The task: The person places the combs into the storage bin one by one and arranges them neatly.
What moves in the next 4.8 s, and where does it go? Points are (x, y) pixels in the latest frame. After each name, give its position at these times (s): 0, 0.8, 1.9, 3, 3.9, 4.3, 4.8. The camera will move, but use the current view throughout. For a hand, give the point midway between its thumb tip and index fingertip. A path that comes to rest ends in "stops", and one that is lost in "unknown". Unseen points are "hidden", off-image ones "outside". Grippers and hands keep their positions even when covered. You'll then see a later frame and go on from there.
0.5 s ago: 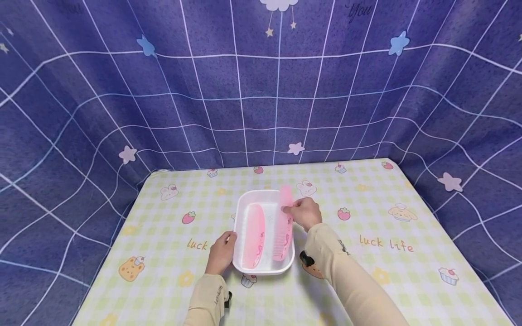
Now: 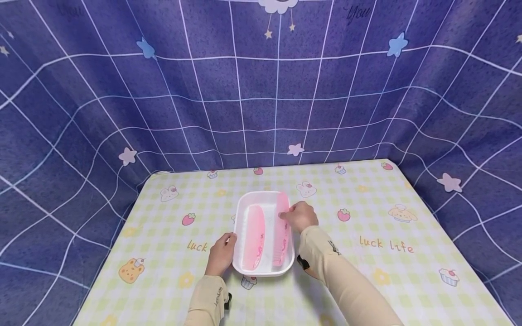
pink plastic comb: (281, 230) (274, 235) stops
right hand: (279, 216) (271, 221) (270, 223) (272, 220) (270, 220) (270, 217) (274, 211)

